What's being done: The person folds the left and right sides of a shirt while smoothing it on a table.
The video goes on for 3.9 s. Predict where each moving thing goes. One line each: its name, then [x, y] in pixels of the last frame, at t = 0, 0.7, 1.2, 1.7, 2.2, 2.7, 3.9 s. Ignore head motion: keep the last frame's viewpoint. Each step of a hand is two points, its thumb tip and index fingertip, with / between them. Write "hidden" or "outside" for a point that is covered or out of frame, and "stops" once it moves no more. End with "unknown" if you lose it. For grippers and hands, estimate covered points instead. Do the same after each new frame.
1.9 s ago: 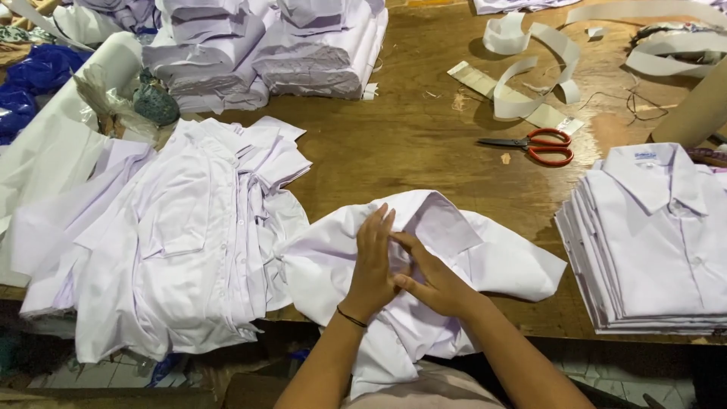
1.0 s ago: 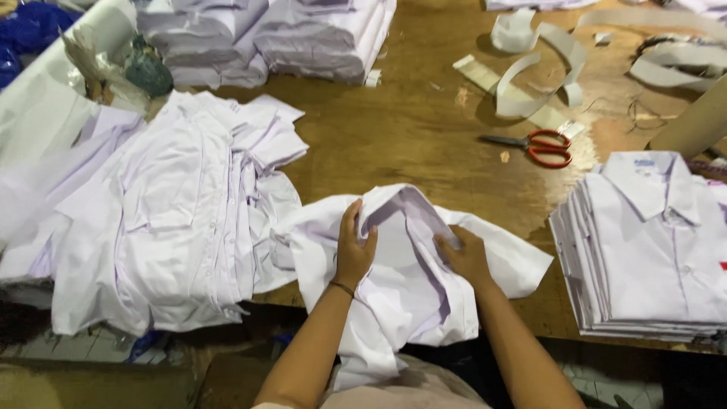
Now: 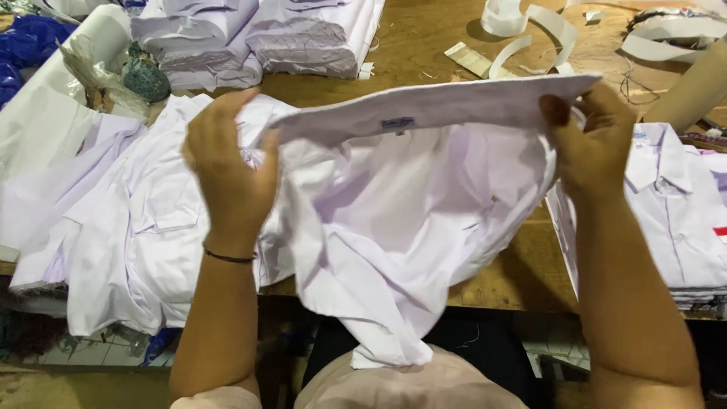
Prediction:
white short-sleeved shirt with crest badge: [403, 210] [398, 195] [420, 171] [413, 271] [421, 267] [382, 244] [370, 265]
left hand: [272, 133]/[253, 95] [275, 28]/[262, 29] [233, 61]/[225, 58] [255, 287]/[276, 288] [337, 198]/[316, 193] [232, 170]/[229, 175] [206, 185]/[199, 190]
right hand: [541, 98]/[544, 93] [493, 141]/[489, 131] [661, 76]/[664, 80] [498, 349]/[493, 342] [524, 262]/[525, 252] [560, 313]/[559, 305] [555, 269]/[551, 257]

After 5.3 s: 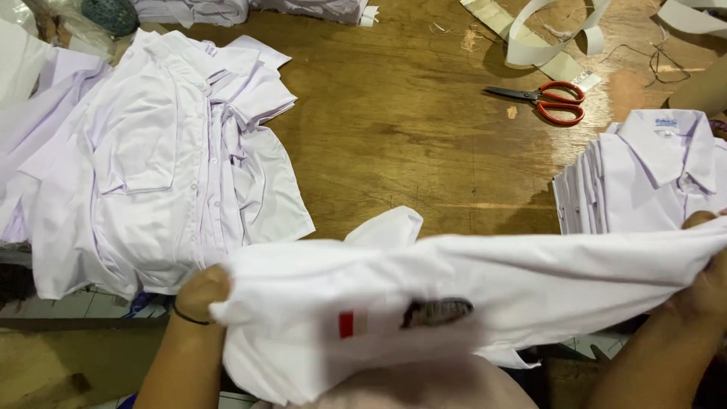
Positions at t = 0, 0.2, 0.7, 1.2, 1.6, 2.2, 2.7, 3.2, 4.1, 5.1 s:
white short-sleeved shirt with crest badge: [443, 298] [442, 312] [420, 260] [415, 234] [414, 235] [412, 238] [402, 243] [410, 241] [407, 242] [401, 215]
left hand: [246, 312]/[233, 325] [243, 315]/[234, 337] [227, 241]/[241, 223] [289, 160]/[273, 143] [259, 243]/[265, 212] [232, 239]/[244, 226] [222, 241]/[237, 228] [303, 191]/[310, 179] [309, 164]/[295, 156] [198, 241]/[194, 239]
right hand: [719, 229]/[711, 220] [682, 246]/[690, 240] [645, 180]/[656, 181] [548, 155]/[573, 135] [544, 258]/[573, 240] [578, 280]/[582, 284] [565, 310]/[571, 305] [532, 225]/[532, 218] [519, 168]/[526, 164] [429, 264]/[426, 256]

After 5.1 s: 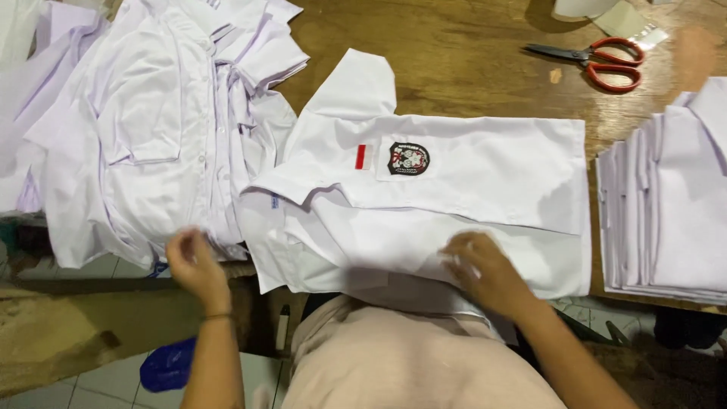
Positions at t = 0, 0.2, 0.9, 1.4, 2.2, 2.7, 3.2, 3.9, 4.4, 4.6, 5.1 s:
left hand: [204, 231]/[199, 229] [266, 284]/[276, 277] [294, 224]/[311, 223] [385, 278]/[375, 245] [400, 279]/[392, 245] [323, 320]/[330, 300] [287, 236]/[259, 206] [213, 200]/[225, 199] [303, 130]/[294, 132] [296, 114]/[290, 116] [382, 180]/[377, 138]
right hand: [448, 265]/[445, 256] [411, 306]/[402, 296] [435, 289]/[422, 275] [540, 237]/[533, 229] [544, 254]/[539, 221] [487, 332]/[459, 312] [525, 215]/[523, 209] [533, 165]/[540, 145] [552, 120]/[552, 108] [559, 114]/[563, 108] [453, 157]/[464, 131]

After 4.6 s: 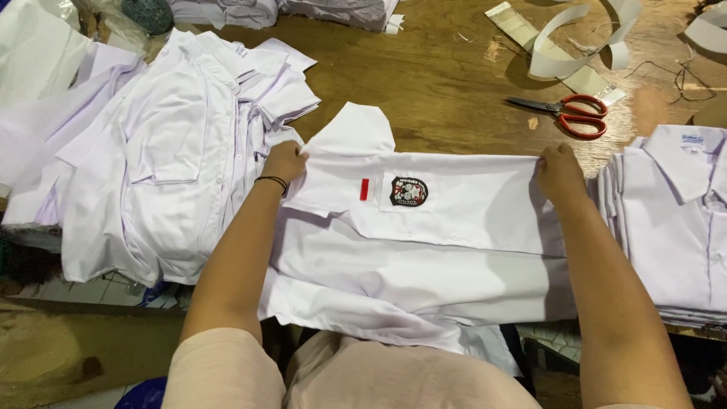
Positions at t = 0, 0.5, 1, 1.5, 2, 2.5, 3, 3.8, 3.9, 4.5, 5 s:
left hand: [307, 155]/[301, 156] [384, 214]/[380, 177] [381, 193]/[365, 172] [419, 177]/[411, 155] [370, 163]/[358, 143] [369, 161]/[357, 142] [370, 161]/[359, 141] [369, 160]/[359, 141] [369, 160]/[358, 140] [369, 160]/[359, 141] [359, 159]/[349, 142]
right hand: [540, 162]/[543, 158] [448, 196]/[457, 173] [479, 191]/[500, 169] [448, 181]/[458, 160] [519, 181]/[544, 161] [519, 179]/[542, 161] [518, 179]/[541, 160] [453, 171]/[468, 147] [484, 169]/[501, 147] [500, 167]/[521, 146] [459, 189]/[470, 169]

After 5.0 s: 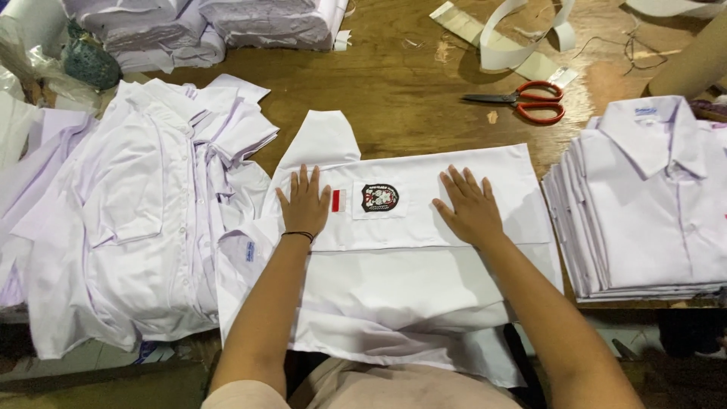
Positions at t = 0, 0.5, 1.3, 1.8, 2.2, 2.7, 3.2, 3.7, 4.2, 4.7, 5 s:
left hand: [328, 185]/[315, 168] [315, 139]/[301, 118] [346, 119]/[342, 125] [347, 140]/[335, 132] [358, 121]/[351, 126] [326, 121]/[314, 110] [326, 134]/[325, 115] [342, 198]/[353, 173] [353, 202]/[362, 170] [304, 91]/[300, 84] [344, 154]/[341, 139]

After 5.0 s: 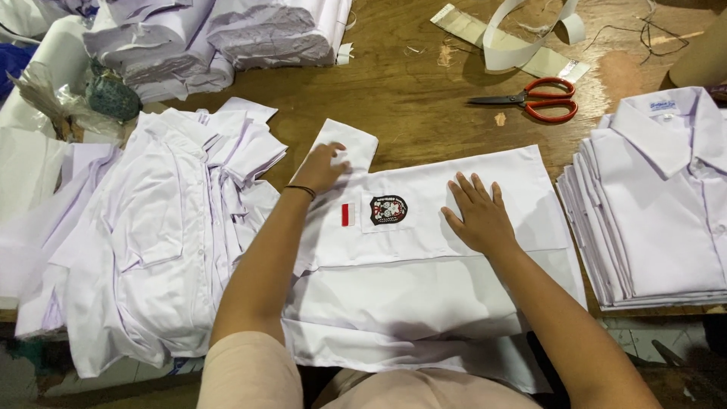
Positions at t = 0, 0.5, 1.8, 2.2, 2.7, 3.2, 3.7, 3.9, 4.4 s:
left hand: [349, 164]/[345, 148] [367, 156]/[356, 140] [396, 211]/[388, 186] stops
right hand: [444, 208]/[450, 186] [445, 208]/[451, 185] [416, 198]/[421, 175] [490, 186]/[496, 162] [469, 193]/[483, 169] [409, 215]/[412, 192] [500, 188]/[511, 161] [488, 186]/[510, 157] [451, 187]/[461, 159]

